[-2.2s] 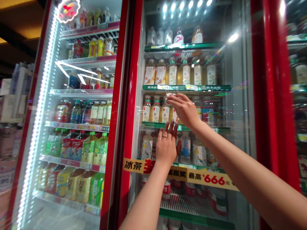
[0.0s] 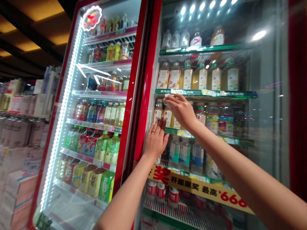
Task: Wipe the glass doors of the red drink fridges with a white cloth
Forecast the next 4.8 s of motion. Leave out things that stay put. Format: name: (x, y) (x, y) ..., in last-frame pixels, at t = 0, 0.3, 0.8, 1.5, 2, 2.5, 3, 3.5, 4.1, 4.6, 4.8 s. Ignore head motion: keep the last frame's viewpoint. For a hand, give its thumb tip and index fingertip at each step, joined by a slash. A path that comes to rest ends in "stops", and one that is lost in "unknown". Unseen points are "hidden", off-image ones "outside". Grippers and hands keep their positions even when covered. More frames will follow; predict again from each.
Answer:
white cloth: (168, 98) (172, 99) (165, 100) (157, 94) (156, 95) (150, 95) (147, 99) (147, 103) (145, 105) (153, 106) (148, 109)
left hand: (166, 134)/(166, 124) (157, 134)/(159, 120) (152, 135)/(153, 121) (152, 136)/(153, 125) (151, 136)/(153, 127) (151, 136)/(153, 126) (146, 135)/(146, 123) (142, 135)/(141, 122) (141, 136)/(141, 123) (142, 135)/(142, 123) (142, 137)/(144, 124)
right hand: (170, 104)/(161, 102) (174, 106)/(164, 104) (167, 107)/(157, 106) (158, 99)/(148, 98) (157, 101)/(149, 99) (154, 101)/(144, 99) (150, 106)/(141, 105) (150, 110)/(141, 107) (150, 113)/(141, 109) (158, 115)/(146, 111) (154, 117)/(143, 114)

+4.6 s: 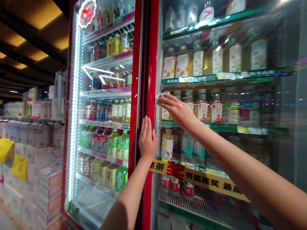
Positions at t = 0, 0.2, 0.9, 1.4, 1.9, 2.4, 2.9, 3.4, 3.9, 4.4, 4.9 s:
white cloth: (160, 98) (155, 102) (162, 106) (164, 107) (172, 100) (178, 101) (179, 102) (184, 104) (190, 102) (195, 100) (200, 102)
left hand: (151, 131)/(149, 118) (150, 133)/(152, 119) (152, 132)/(153, 119) (151, 132)/(152, 119) (170, 137)/(174, 122) (171, 138)/(174, 123) (170, 138)/(175, 123) (169, 137)/(174, 122) (170, 137)/(174, 122) (171, 137)/(174, 122) (190, 133)/(197, 115)
right hand: (167, 108)/(152, 104) (163, 111)/(150, 108) (171, 116)/(158, 114) (172, 117)/(158, 114) (182, 110)/(166, 108) (186, 111)/(170, 108) (188, 112)/(172, 109) (194, 113)/(176, 112) (201, 111)/(182, 110) (206, 110)/(186, 108) (213, 113)/(192, 108)

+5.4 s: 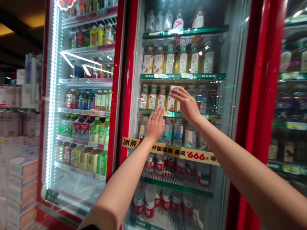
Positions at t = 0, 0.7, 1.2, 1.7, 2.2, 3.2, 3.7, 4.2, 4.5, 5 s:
white cloth: (173, 91) (169, 97) (171, 98) (176, 99) (177, 99) (182, 98) (186, 96) (186, 98) (190, 103) (190, 106)
right hand: (182, 99)/(168, 94) (176, 106)/(164, 102) (180, 107)/(166, 102) (183, 106)/(169, 101) (184, 108)/(171, 101) (190, 106)/(175, 100) (194, 106)/(179, 99) (193, 107)/(178, 101) (198, 112)/(183, 107) (202, 116)/(185, 110)

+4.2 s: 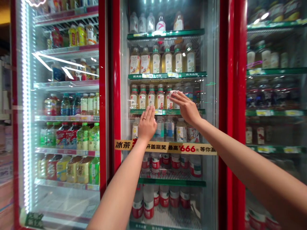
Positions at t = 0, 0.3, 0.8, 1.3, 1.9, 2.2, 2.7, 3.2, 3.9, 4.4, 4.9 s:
white cloth: (173, 95) (177, 99) (178, 102) (184, 101) (189, 103) (192, 105) (191, 101) (193, 95) (197, 99) (207, 101) (210, 100)
left hand: (153, 119)/(155, 105) (152, 119)/(154, 106) (152, 119)/(154, 105) (174, 124)/(180, 109) (174, 125)/(179, 110) (186, 118)/(187, 100) (184, 102)/(191, 97) (188, 106)/(199, 95) (190, 108)/(205, 100) (202, 110)/(215, 102) (207, 108)/(217, 101)
right hand: (180, 103)/(167, 98) (186, 107)/(172, 103) (189, 110)/(174, 106) (193, 109)/(178, 104) (195, 112)/(183, 108) (193, 104)/(190, 100) (199, 106)/(195, 97) (218, 113)/(221, 97) (222, 114)/(233, 98) (218, 115)/(232, 98) (221, 116)/(232, 98)

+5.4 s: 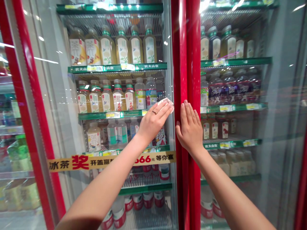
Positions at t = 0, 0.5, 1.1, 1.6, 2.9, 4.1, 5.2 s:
white cloth: (166, 105) (164, 108) (166, 108) (164, 109) (145, 113) (120, 113) (109, 113)
left hand: (163, 116)/(174, 107) (160, 119)/(173, 109) (163, 120)/(174, 109) (161, 120)/(173, 109) (143, 124)/(152, 112) (114, 125)/(126, 113) (105, 125)/(114, 113)
right hand: (178, 123)/(183, 103) (179, 125)/(184, 108) (180, 127)/(184, 110) (181, 128)/(180, 113) (154, 132)/(155, 118) (139, 131)/(139, 117) (134, 135)/(130, 121)

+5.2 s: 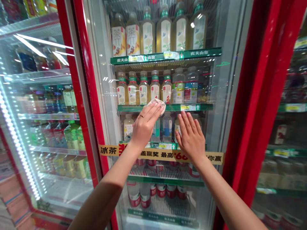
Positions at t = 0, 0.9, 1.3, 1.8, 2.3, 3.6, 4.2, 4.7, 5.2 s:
white cloth: (158, 106) (148, 112) (149, 103) (141, 100) (131, 96) (114, 109) (112, 96) (102, 98) (101, 104)
left hand: (151, 118)/(167, 106) (141, 123)/(154, 113) (144, 116)/(156, 102) (136, 114)/(147, 99) (127, 109)/(136, 94) (109, 120)/(119, 107) (107, 109)/(117, 97) (99, 111)/(108, 95) (101, 116)/(107, 100)
right hand: (176, 130)/(179, 116) (160, 126)/(163, 111) (158, 128)/(159, 112) (158, 128)/(159, 112) (141, 124)/(137, 109) (137, 130)/(127, 117) (130, 130)/(120, 118) stops

